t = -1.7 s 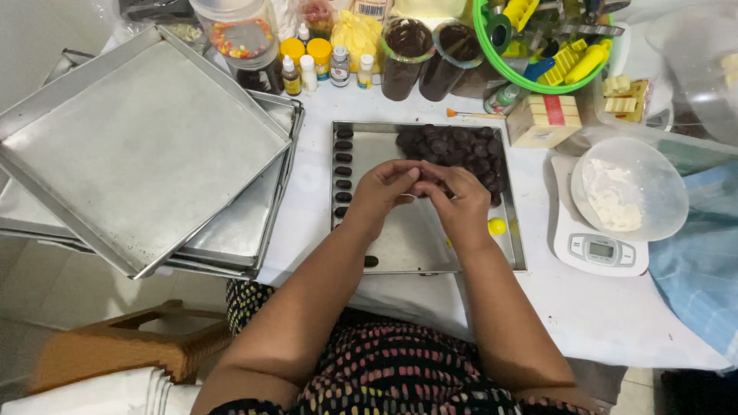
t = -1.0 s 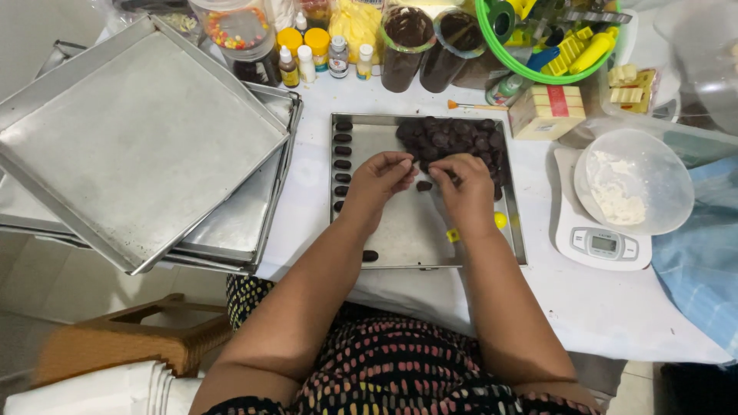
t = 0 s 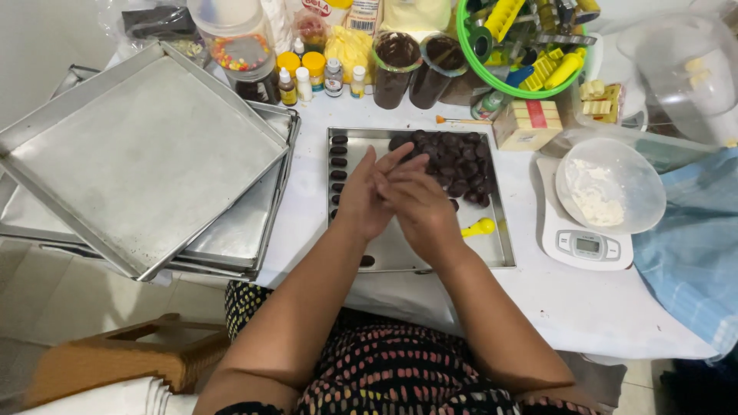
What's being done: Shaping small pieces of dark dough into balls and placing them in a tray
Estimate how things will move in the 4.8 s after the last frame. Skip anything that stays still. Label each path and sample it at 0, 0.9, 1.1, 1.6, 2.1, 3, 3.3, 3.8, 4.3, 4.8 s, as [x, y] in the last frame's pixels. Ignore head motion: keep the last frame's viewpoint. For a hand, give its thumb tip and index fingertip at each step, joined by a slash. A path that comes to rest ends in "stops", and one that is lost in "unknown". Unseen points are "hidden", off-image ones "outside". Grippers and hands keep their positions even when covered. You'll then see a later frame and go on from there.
left hand: [372, 148]/[412, 145] [360, 140]/[417, 129] [351, 140]/[412, 114] [394, 154]/[436, 137] [365, 141]/[432, 145] [342, 149]/[402, 128] [353, 152]/[410, 135] [356, 152]/[413, 137] [347, 149]/[409, 129] [341, 152]/[398, 127]
right hand: [381, 198]/[375, 185] [386, 203]/[386, 128] [345, 257]/[333, 173] [389, 200]/[375, 122] [369, 176]/[378, 119] [393, 201]/[395, 159] [386, 223]/[382, 187] [390, 213]/[385, 188] [384, 217]/[382, 189] [379, 212]/[373, 204]

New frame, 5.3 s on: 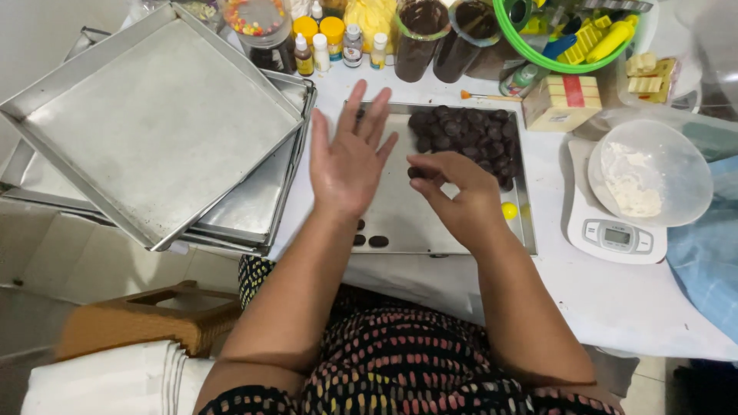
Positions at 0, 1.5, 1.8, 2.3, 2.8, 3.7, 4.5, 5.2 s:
dark dough piece: [416, 173] [378, 227] stops
dark dough piece: hidden [429, 174] [387, 174] [369, 172] [379, 174] hidden hidden hidden
left hand: [308, 111]/[359, 81] [308, 110]/[352, 91] [305, 109]/[350, 89] [297, 110]/[340, 88] [353, 119]/[395, 100] [395, 123]/[455, 116] [404, 129]/[462, 125] [399, 128]/[444, 115]
right hand: [410, 181]/[409, 160] [430, 181]/[425, 171] [392, 176]/[384, 168] [380, 173]/[373, 169] [392, 166]/[385, 144] [402, 187]/[395, 109] [410, 183]/[405, 103] [399, 178]/[403, 106]

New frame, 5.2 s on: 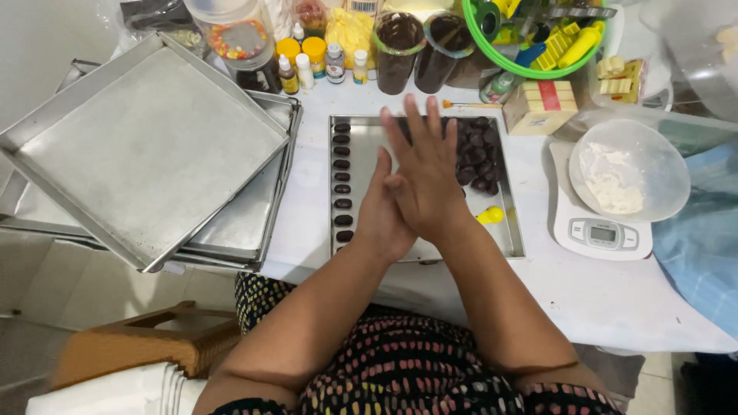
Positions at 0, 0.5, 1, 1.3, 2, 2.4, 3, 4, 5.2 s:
dark dough piece: hidden [369, 206] [373, 189] [365, 223] [362, 224] [361, 223] hidden hidden hidden
left hand: [379, 141]/[422, 126] [332, 140]/[391, 110] [264, 133]/[312, 86] [251, 135]/[293, 90] [266, 130]/[312, 93] [276, 129]/[320, 94] [402, 164]/[414, 149] [400, 165]/[434, 163] [346, 132]/[412, 117]
right hand: [381, 188]/[381, 119] [382, 201]/[378, 175] [379, 190]/[375, 176] [370, 224]/[362, 218] [374, 218]/[364, 216] [439, 191]/[442, 176] [435, 192]/[434, 167] [401, 200]/[387, 156] [364, 235]/[356, 159]

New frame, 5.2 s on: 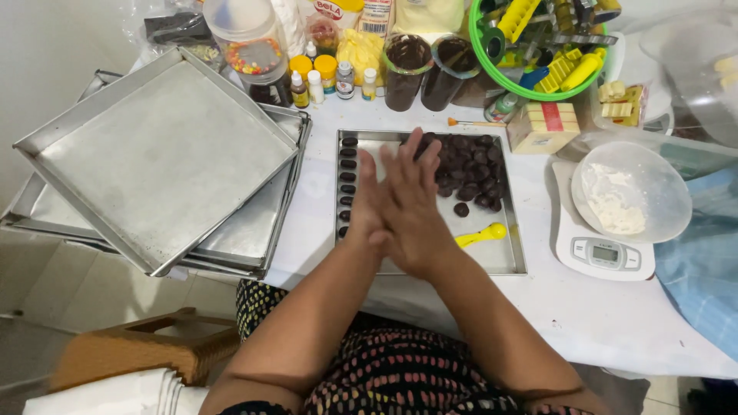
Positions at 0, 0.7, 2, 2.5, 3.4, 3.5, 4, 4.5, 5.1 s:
dark dough piece: hidden hidden hidden hidden [394, 216] [387, 213] [379, 194] [369, 212] [366, 214]
left hand: [354, 144]/[417, 132] [365, 150]/[434, 146] [356, 154]/[410, 139] [389, 156]/[435, 152] [354, 163]/[413, 140] [346, 158]/[407, 135] [312, 147]/[367, 114] [266, 142]/[309, 105] [274, 144]/[319, 111]
right hand: [368, 242]/[363, 169] [388, 204]/[385, 137] [380, 208]/[381, 144] [348, 265]/[338, 194] [415, 193]/[404, 135] [433, 175]/[418, 131] [378, 199]/[376, 177] [374, 216]/[367, 204] [383, 209]/[373, 205]

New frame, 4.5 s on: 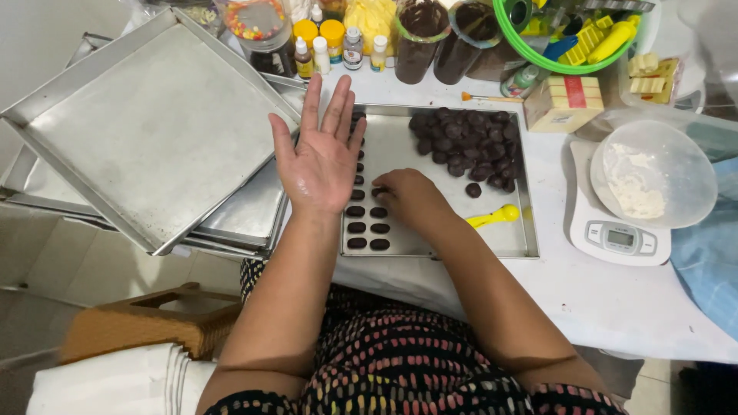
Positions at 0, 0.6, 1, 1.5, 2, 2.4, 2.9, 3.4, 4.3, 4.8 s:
left hand: [270, 115]/[316, 75] [279, 117]/[326, 82] [283, 116]/[332, 82] [302, 110]/[352, 81] [409, 138]/[443, 129] [412, 141]/[457, 141] [375, 162]/[409, 124] [414, 142]/[466, 133] [404, 130]/[468, 138] [400, 135]/[455, 114]
right hand: [381, 196]/[373, 183] [391, 188]/[380, 184] [384, 191]/[378, 186] [467, 194]/[469, 183] [409, 186]/[408, 176] [402, 192]/[389, 139] [362, 242]/[343, 166] [371, 227]/[357, 145] [391, 201]/[382, 122] [405, 189]/[402, 111]

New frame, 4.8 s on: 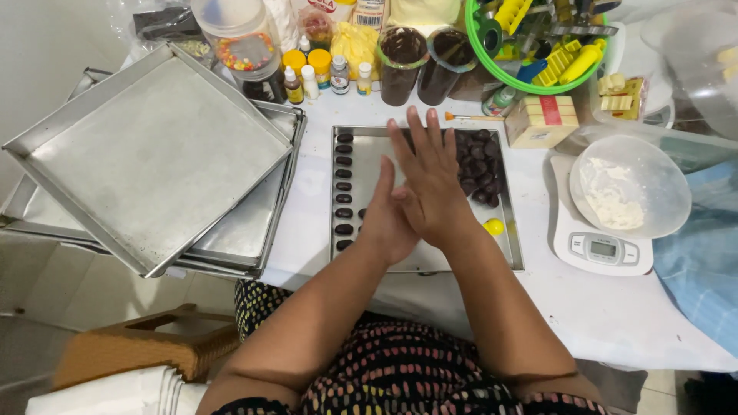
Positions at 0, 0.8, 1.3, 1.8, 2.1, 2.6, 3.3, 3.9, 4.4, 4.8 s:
yellow measuring spoon: [491, 227] [491, 227] [491, 227] [491, 227] [491, 227] [491, 227] [491, 227] [491, 227] [462, 237] [439, 205]
left hand: [381, 155]/[434, 133] [373, 138]/[436, 141] [351, 148]/[411, 134] [329, 146]/[387, 117] [300, 134]/[348, 101] [247, 142]/[287, 110] [264, 142]/[308, 115] [278, 145]/[321, 120] [298, 144]/[339, 124] [431, 219]/[432, 199]
right hand: [388, 205]/[384, 132] [384, 199]/[376, 122] [374, 193]/[365, 132] [368, 214]/[363, 193] [377, 179]/[374, 161] [371, 205]/[359, 195] [365, 204]/[361, 201] [476, 146]/[470, 139] [475, 249]/[466, 238] [446, 225]/[445, 211]

